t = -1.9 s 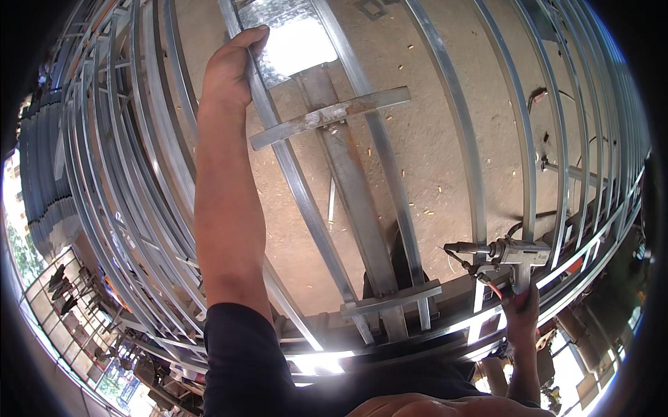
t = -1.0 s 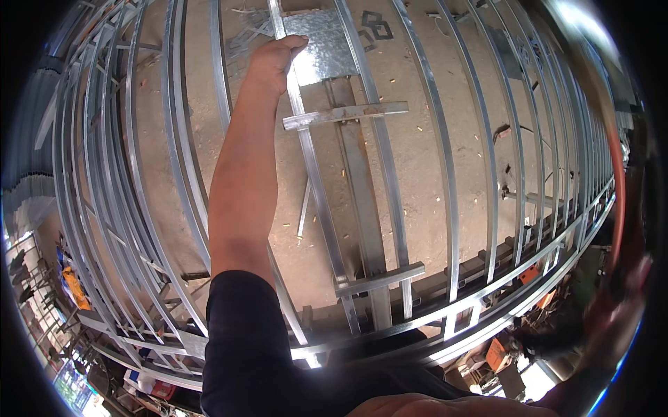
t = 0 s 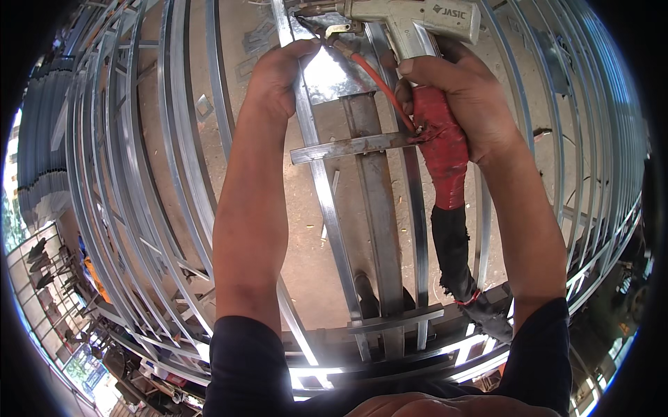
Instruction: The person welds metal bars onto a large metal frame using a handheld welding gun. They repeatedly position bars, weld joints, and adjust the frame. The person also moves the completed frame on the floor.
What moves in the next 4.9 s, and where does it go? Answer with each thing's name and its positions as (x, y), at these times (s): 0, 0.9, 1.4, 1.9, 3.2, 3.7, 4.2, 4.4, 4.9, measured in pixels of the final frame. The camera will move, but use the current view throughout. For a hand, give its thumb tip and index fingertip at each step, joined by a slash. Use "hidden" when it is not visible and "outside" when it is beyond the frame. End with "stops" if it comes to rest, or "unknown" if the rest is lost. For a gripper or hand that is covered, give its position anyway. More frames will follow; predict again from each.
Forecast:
handheld welding gun: (412, 23) (406, 27) (404, 27) (408, 28) (454, 124) (447, 122) (447, 117) (452, 115) (455, 116)
left hand: (312, 41)/(317, 43) (307, 43)/(317, 42) (311, 40)/(321, 40) (314, 38)/(321, 39) (300, 46)/(304, 49) (302, 46)/(307, 49) (296, 50)/(304, 53) (301, 49)/(312, 52) (312, 48)/(322, 43)
right hand: (410, 62)/(403, 57) (403, 74)/(392, 61) (401, 70)/(395, 64) (404, 76)/(397, 80) (454, 197)/(436, 157) (446, 171)/(434, 163) (458, 138)/(439, 160) (463, 135)/(443, 157) (467, 145)/(447, 156)

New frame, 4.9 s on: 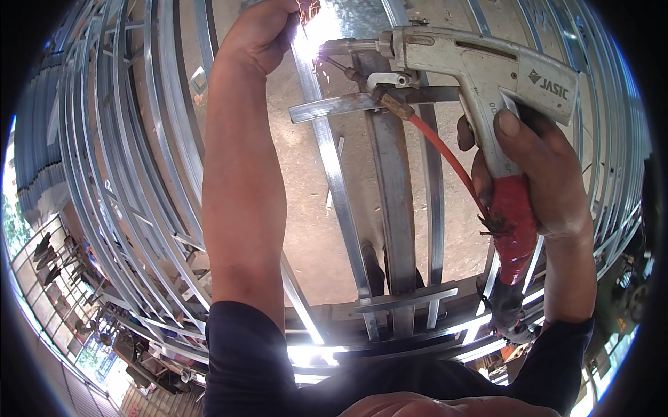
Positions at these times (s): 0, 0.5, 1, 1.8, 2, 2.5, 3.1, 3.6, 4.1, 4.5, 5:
handheld welding gun: (480, 71) (485, 75) (464, 34) outside outside outside outside outside (411, 37) (468, 133) (465, 131)
left hand: (311, 4)/outside (293, 1)/outside outside outside outside outside outside outside outside outside outside

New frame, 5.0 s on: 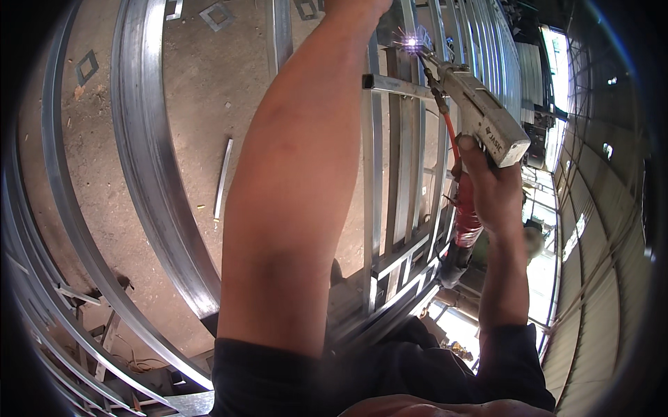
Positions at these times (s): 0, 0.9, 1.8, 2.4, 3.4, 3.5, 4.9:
handheld welding gun: (480, 113) (478, 105) (502, 116) (495, 69) (484, 73) (483, 70) (460, 61)
metal spacer jig with two crossbars: (403, 167) (403, 167) (403, 167) (403, 167) (403, 167) (403, 167) (387, 174)
left hand: outside outside outside outside outside outside (383, 240)/(387, 227)
right hand: (460, 135)/(460, 130) (461, 136)/(464, 126) (487, 147)/(485, 141) (496, 80)/(484, 77) (483, 82)/(467, 77) (483, 80)/(464, 76) (460, 67)/(441, 63)

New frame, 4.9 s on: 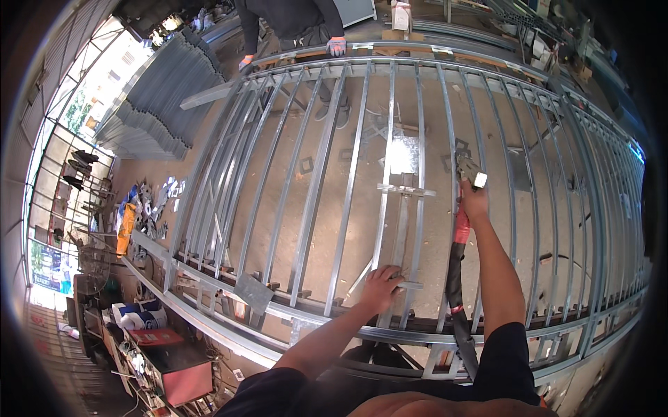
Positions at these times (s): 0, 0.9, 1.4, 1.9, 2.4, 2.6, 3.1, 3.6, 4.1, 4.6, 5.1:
handheld welding gun: (470, 175) (477, 279) (440, 327) (350, 331) (301, 314) (329, 304) (328, 308) (315, 319) (306, 321) stops
metal spacer jig with two crossbars: (401, 240) (397, 241) (339, 260) (236, 311) (209, 299) (207, 291) (218, 291) (222, 290) (250, 266) (262, 262) (324, 267)
left hand: (400, 291)/(402, 280) (407, 264)/(386, 238) (356, 287)/(330, 258) (253, 333)/(233, 310) (217, 326)/(206, 300) (213, 321)/(203, 295) (223, 319)/(215, 292) (227, 316)/(220, 287) (256, 285)/(246, 260) (263, 277)/(259, 255) (258, 296)/(263, 281)
right hand: (461, 178)/(462, 183) (468, 295)/(469, 289) (428, 347)/(435, 336) (352, 354)/(363, 328) (294, 336)/(313, 317) (322, 326)/(342, 308) (325, 329)/(339, 311) (313, 343)/(323, 324) (250, 319)/(251, 302) (258, 281)/(275, 265) (314, 264)/(330, 255)

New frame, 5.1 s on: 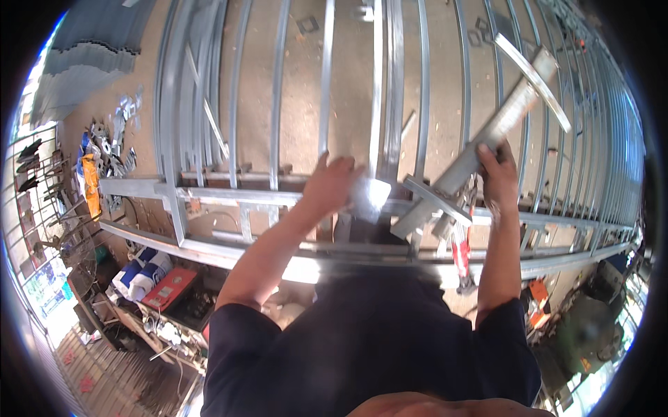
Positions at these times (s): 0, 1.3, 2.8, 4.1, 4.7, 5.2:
metal spacer jig with two crossbars: (482, 148) (366, 107) (358, 103) stops
square galvanized metal plate: (365, 196) (335, 243) (293, 145) outside outside outside
left hand: (351, 192)/(359, 169) (325, 252)/(322, 248) (277, 152)/(275, 149) outside outside outside
right hand: (481, 146)/(482, 132) (349, 95)/(361, 71) (351, 102)/(344, 98) outside outside outside

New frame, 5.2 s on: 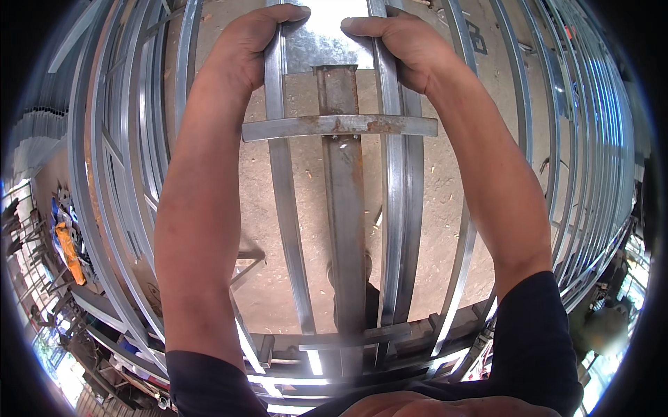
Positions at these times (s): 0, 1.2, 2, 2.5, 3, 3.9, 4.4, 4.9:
square galvanized metal plate: (328, 33) (326, 37) (329, 36) (289, 62) (299, 32) (309, 7) (328, 9) (299, 0)
left hand: (300, 11)/(302, 18) (297, 13)/(306, 18) (300, 10)/(304, 16) (340, 15)/(329, 3) unknown
right hand: (346, 23)/(343, 20) (347, 29)/(344, 31) (367, 18)/(366, 19) (508, 340)/(527, 320) (467, 366)/(484, 345) unknown

